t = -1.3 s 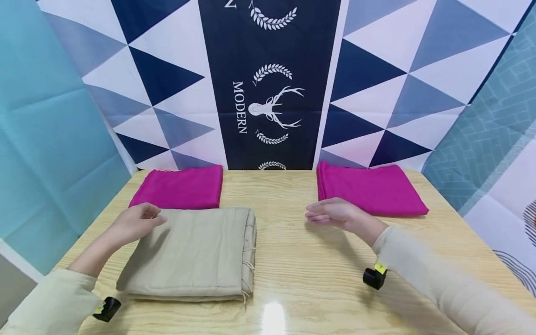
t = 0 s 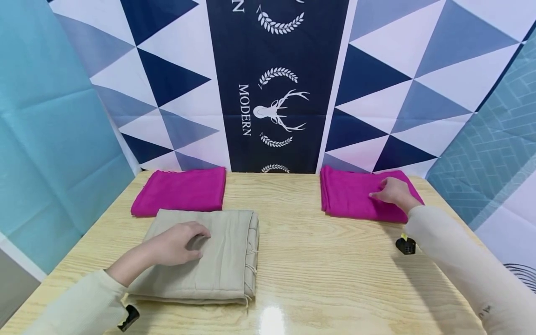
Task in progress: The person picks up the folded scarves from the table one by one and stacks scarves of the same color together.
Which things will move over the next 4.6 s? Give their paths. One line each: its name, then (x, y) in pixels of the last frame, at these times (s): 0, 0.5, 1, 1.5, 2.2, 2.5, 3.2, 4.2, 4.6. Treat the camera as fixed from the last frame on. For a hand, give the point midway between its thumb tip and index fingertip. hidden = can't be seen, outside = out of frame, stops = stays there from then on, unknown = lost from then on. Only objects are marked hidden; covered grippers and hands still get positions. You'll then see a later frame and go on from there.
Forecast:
folded magenta scarf: (368, 195) (370, 196) (370, 196) (366, 196) (358, 203) (354, 206) (347, 205) stops
left hand: (216, 246) (219, 251) (218, 249) (219, 246) (223, 250) (223, 251) (230, 242) (302, 199) (311, 199)
right hand: (385, 191) (382, 200) (380, 200) (377, 203) (366, 208) (361, 210) (354, 207) (367, 196) (387, 194)

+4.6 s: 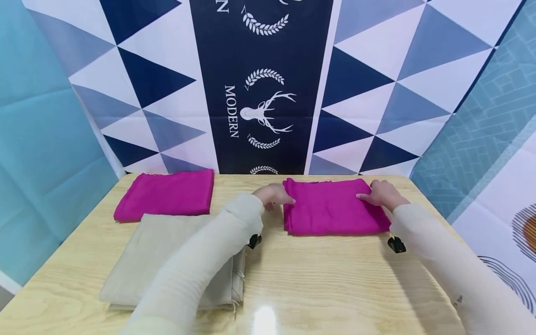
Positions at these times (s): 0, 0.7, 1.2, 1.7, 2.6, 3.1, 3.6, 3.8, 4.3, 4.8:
folded magenta scarf: (333, 207) (334, 206) (334, 207) (336, 207) (335, 206) (335, 205) (333, 200) (330, 194) (324, 191) (324, 197)
left hand: (298, 200) (291, 202) (292, 197) (310, 193) (307, 197) (302, 195) unknown
right hand: (374, 194) (379, 200) (382, 201) (378, 201) (377, 200) (375, 194) (374, 185) (373, 180) (367, 176) (367, 180)

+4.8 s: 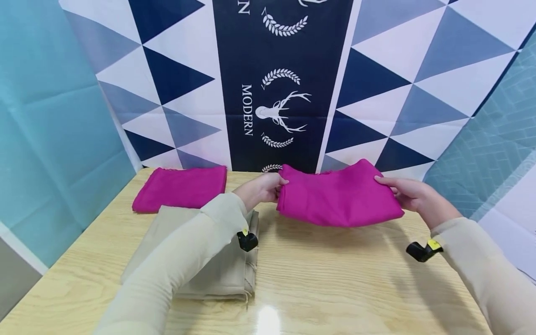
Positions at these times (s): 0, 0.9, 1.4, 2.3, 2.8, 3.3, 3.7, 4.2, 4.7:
folded magenta scarf: (337, 197) (340, 208) (342, 216) (342, 226) (340, 232) (339, 236) stops
left hand: (300, 184) (300, 194) (301, 201) (303, 211) (300, 217) (295, 221) (292, 226) (287, 213) (271, 189)
right hand: (381, 181) (386, 191) (390, 199) (392, 212) (391, 219) unknown

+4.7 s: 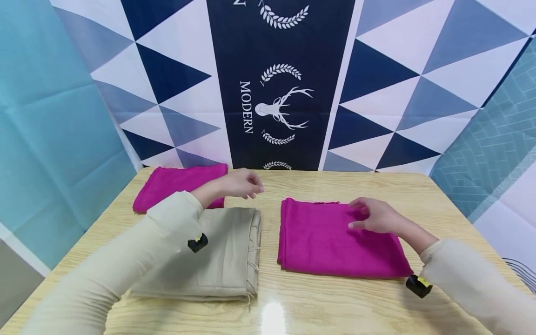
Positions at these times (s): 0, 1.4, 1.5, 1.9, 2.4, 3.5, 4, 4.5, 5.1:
folded magenta scarf: (183, 186) (183, 186) (183, 186) (185, 188) (188, 187) (224, 189) (233, 189) (241, 189) (241, 191)
left hand: (271, 191) (223, 187) (224, 189) (227, 190) (235, 190) (270, 194) (280, 194) (286, 196) (283, 197)
right hand: (357, 218) (344, 235) stops

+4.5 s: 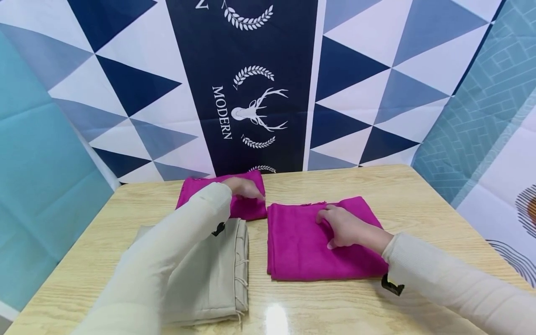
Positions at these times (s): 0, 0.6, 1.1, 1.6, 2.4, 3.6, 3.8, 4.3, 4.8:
left hand: (269, 200) (266, 201) (241, 199) (205, 200) (193, 198) (197, 194) (197, 192) (197, 187) (203, 181)
right hand: (330, 236) (330, 237) (319, 227) (290, 207) (275, 191) (268, 190) (268, 187) (272, 180) (279, 175)

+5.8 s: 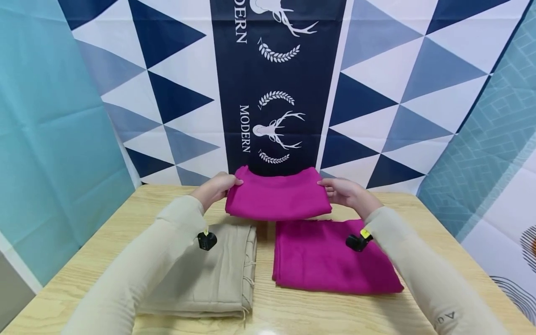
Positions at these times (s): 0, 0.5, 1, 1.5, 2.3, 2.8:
folded magenta scarf: (278, 195) (293, 197) (308, 203) (318, 208) (326, 214) (329, 217)
left hand: (251, 183) (263, 185) (275, 192) (284, 196) (291, 202) (294, 205)
right hand: (325, 183) (341, 185) (356, 191) (368, 196) (378, 201) (381, 205)

